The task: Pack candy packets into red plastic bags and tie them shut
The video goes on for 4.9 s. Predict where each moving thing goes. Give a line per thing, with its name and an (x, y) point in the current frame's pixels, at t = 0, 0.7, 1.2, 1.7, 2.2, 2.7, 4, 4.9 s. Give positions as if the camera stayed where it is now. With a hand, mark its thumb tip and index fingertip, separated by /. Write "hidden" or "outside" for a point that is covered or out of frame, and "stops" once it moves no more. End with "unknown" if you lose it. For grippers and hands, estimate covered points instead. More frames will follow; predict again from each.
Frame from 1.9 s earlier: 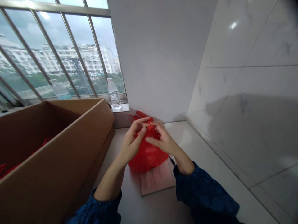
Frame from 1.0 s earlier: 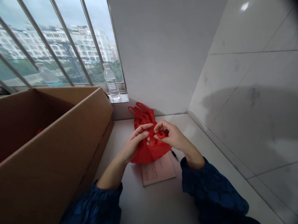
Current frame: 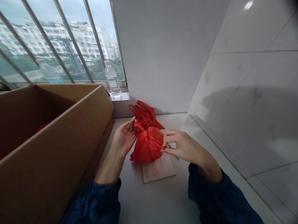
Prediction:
knotted red plastic bag: (148, 146) (149, 153) (150, 153) (150, 156) stops
left hand: (131, 123)/(135, 119) (135, 137)/(133, 131) (149, 146)/(148, 135) (150, 147)/(149, 139) stops
right hand: (163, 149)/(167, 153) (163, 148)/(160, 136) (151, 146)/(151, 136) (152, 148)/(150, 141) stops

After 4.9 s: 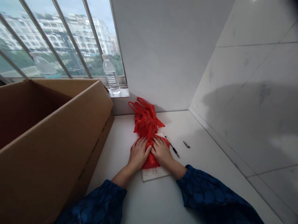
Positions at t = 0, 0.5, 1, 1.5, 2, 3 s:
knotted red plastic bag: (150, 155) (150, 155) (150, 155) (151, 158) (154, 159) (162, 171)
right hand: (152, 147)/(150, 140) (152, 147)/(150, 140) (154, 146)/(151, 138) (153, 153)/(151, 143) (155, 154)/(153, 147) (154, 147)/(158, 147)

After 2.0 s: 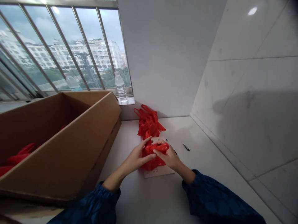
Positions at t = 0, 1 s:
knotted red plastic bag: (154, 156) (158, 162)
left hand: (155, 156)/(153, 137) (167, 158)/(169, 148)
right hand: (154, 150)/(154, 146) (152, 142)/(156, 143)

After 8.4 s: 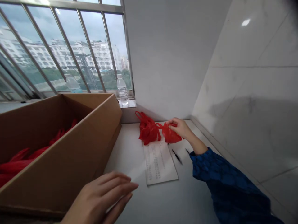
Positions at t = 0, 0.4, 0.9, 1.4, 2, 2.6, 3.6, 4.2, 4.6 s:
open red plastic bag with candy: (170, 133) (153, 158) (154, 155) (153, 152) (153, 148) (148, 156) (157, 160) (160, 167) (161, 164)
left hand: (132, 189)/(143, 185) (144, 148)/(148, 148) (151, 150)/(155, 149) (140, 141)/(144, 137) (139, 135)/(140, 134) (141, 145)/(140, 151) (150, 162)/(148, 169) (149, 166)/(150, 169) (156, 167)/(155, 157)
right hand: (169, 125)/(167, 124) (168, 148)/(165, 149) (161, 149)/(161, 150) (172, 149)/(173, 149) (175, 141)/(175, 142) (155, 155)/(161, 161) (169, 164)/(169, 155) (170, 158)/(165, 159) (168, 160)/(167, 157)

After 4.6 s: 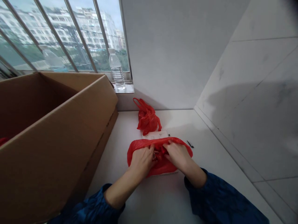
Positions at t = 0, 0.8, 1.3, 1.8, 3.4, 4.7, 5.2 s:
red printed candy packet: (157, 154) (159, 145) (159, 145) (158, 145) hidden (157, 147) (158, 143)
left hand: (153, 160)/(152, 150) (156, 150)/(156, 135) (154, 140)/(156, 135) (152, 137)/(153, 132) (152, 156)/(154, 155) (153, 142)/(154, 146) (154, 139)/(152, 145)
right hand: (167, 153)/(166, 150) (163, 140)/(163, 147) (165, 137)/(166, 147) (167, 139)/(169, 150) (169, 154)/(167, 152) (161, 147)/(158, 151) (161, 145)/(159, 138)

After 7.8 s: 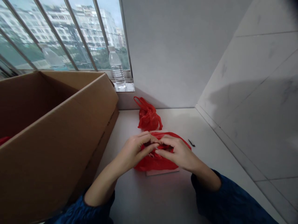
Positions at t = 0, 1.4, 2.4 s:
left hand: (158, 144)/(158, 146) (154, 141)/(153, 142) (158, 145)/(153, 150)
right hand: (157, 151)/(157, 151) (165, 136)/(166, 139) (164, 135)/(164, 139)

